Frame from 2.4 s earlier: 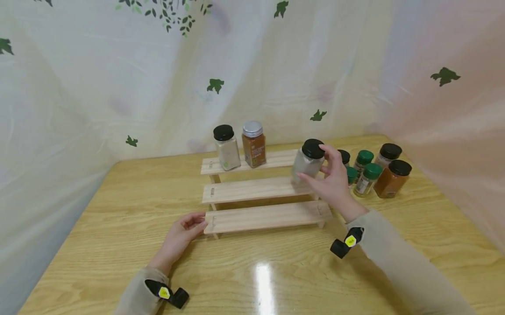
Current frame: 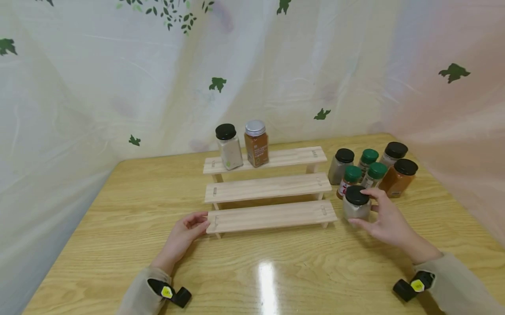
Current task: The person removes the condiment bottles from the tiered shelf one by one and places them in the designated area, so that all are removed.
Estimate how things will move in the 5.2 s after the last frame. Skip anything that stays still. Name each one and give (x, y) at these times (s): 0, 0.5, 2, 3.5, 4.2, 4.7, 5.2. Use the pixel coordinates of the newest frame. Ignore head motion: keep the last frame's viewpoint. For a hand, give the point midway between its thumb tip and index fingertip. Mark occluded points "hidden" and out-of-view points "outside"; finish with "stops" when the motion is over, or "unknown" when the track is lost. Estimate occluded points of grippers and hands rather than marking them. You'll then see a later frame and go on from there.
right hand: (358, 206) (362, 202) (362, 201) (315, 168) (280, 157) (266, 145) (261, 142)

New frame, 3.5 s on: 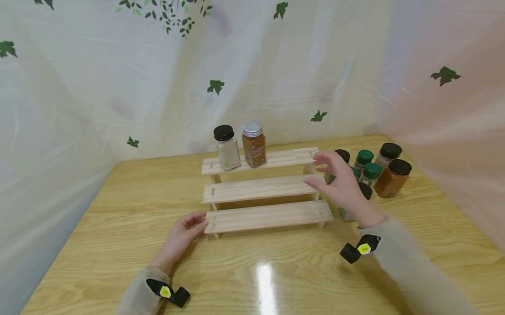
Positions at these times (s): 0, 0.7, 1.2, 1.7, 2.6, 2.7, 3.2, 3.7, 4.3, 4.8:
silver-lidded jar of orange-brown spice: (254, 145) (254, 145) (254, 145) (254, 145) (255, 145) (254, 145) (254, 145) (255, 146) (260, 151) (265, 152)
right hand: (311, 168) (278, 157) (263, 146) (258, 143) (255, 145) (255, 144) (255, 143) (255, 145) (260, 151) (266, 154)

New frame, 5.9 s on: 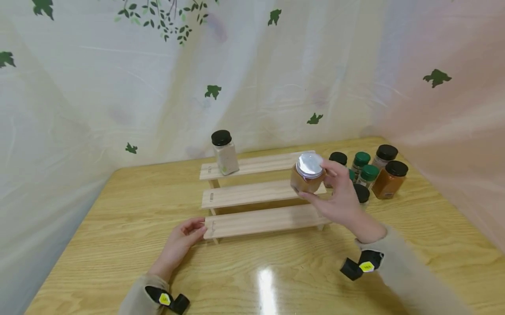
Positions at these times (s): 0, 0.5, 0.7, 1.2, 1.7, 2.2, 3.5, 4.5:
silver-lidded jar of orange-brown spice: (308, 174) (346, 176) (362, 177) (397, 178) (394, 192) (385, 198) stops
right hand: (312, 177) (354, 181) (372, 181) (406, 183) (399, 189) (389, 196) (385, 199) (391, 192)

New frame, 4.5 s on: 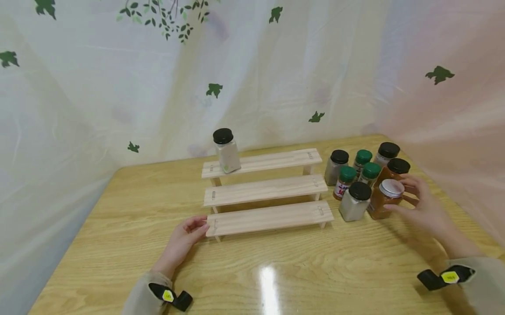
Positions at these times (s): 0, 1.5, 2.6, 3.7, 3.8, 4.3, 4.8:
right hand: (393, 190) (320, 201) (257, 173) (227, 150) stops

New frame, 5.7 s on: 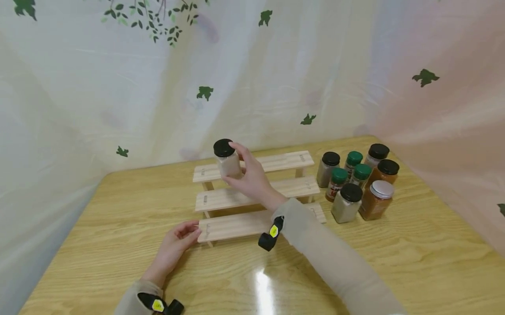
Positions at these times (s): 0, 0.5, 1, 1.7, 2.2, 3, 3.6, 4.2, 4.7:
black-lidded jar of off-white powder: (228, 160) (237, 169) (249, 181) (275, 185) (301, 186) (387, 172) (423, 174) (405, 192) (406, 197)
right hand: (227, 161) (237, 171) (250, 185) (277, 189) (304, 188) (393, 177) (425, 172) (408, 188) (407, 194)

